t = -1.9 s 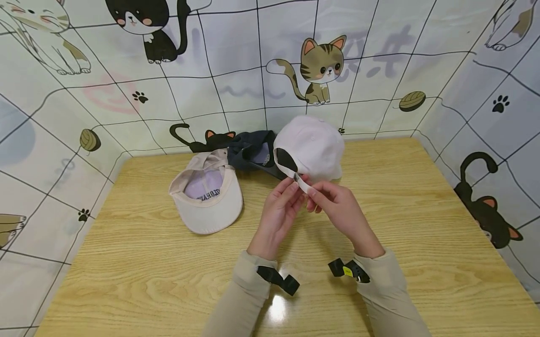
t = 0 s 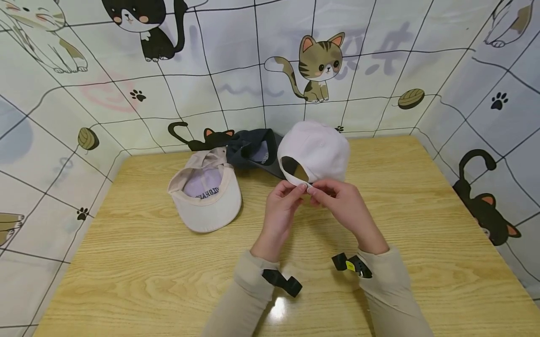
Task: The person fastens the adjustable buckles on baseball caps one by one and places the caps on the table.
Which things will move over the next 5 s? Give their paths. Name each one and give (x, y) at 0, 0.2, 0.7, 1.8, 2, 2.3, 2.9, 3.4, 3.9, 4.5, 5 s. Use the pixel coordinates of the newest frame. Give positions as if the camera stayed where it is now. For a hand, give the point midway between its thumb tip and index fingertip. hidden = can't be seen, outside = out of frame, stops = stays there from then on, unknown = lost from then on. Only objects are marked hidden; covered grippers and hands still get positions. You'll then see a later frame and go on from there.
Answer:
left hand: (305, 186) (304, 187) (303, 184) (297, 184) (297, 184) (296, 183) (285, 174) (296, 182) (304, 184) stops

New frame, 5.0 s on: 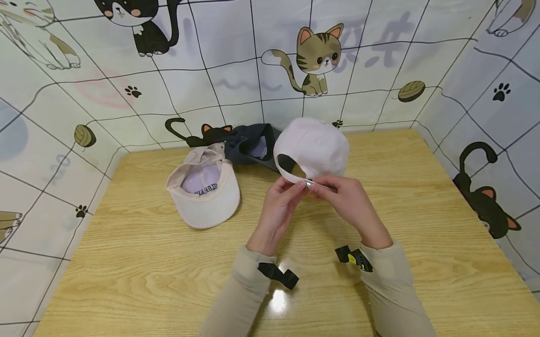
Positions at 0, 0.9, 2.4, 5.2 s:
white baseball cap: (311, 151) (310, 151) (306, 151) (345, 183)
left hand: (307, 180) (311, 184) (307, 180) (324, 184)
right hand: (313, 187) (317, 192) (323, 180) (380, 172)

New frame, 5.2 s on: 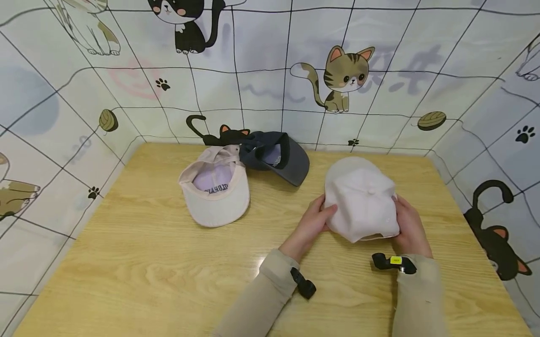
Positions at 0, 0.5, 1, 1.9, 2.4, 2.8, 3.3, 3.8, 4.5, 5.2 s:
white baseball cap: (361, 198) (366, 193) (367, 193) (359, 187) stops
navy baseball cap: (274, 156) (274, 156) (274, 156) (274, 156) (274, 156) (274, 156) (274, 156) (276, 160) (282, 162) (281, 169)
left hand: (337, 198) (347, 186) (342, 184) (305, 189) (279, 189) (264, 186) (258, 186) (249, 182) (247, 179) (253, 178)

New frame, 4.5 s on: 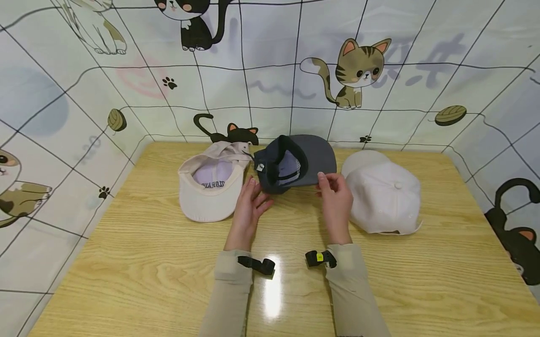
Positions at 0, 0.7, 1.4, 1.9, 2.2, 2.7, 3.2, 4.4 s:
navy baseball cap: (293, 163) (292, 170) (287, 179) (297, 173) (303, 174) (289, 183) (282, 182) (307, 177)
left hand: (256, 179) (262, 178) (262, 178) (264, 187) (265, 187) (258, 179) (257, 177) (306, 209)
right hand: (325, 177) (339, 170) (331, 170) (350, 162) (363, 161) (338, 170) (331, 173) (322, 164)

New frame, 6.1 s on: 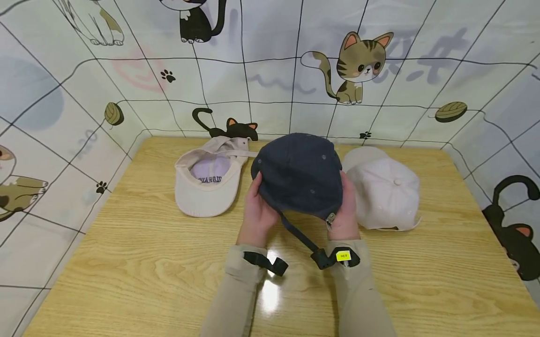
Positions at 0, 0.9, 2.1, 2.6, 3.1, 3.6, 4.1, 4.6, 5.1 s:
navy baseball cap: (298, 174) (285, 176) (292, 165) (286, 162) (287, 157) (290, 153) (293, 152) (295, 155) (291, 150)
left hand: (271, 169) (260, 169) (302, 183) (292, 178) (289, 173) (291, 170) (296, 174) (308, 205) (295, 178)
right hand: (337, 168) (324, 170) (321, 172) (325, 176) (296, 189) (296, 185) (306, 174) (312, 172) (314, 172)

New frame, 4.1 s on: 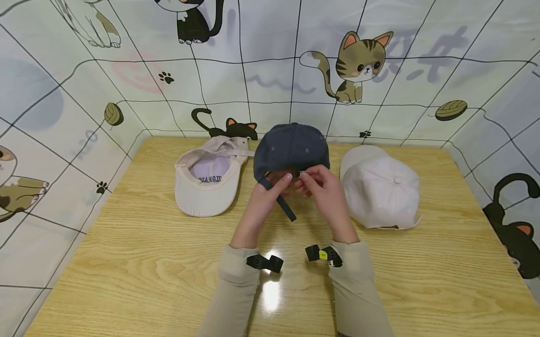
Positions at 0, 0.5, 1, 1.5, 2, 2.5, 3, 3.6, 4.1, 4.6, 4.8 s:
left hand: (295, 176) (306, 206) (293, 179) (290, 172) (294, 174) (298, 176) (306, 180) (300, 177) (297, 177) (294, 173) (294, 173)

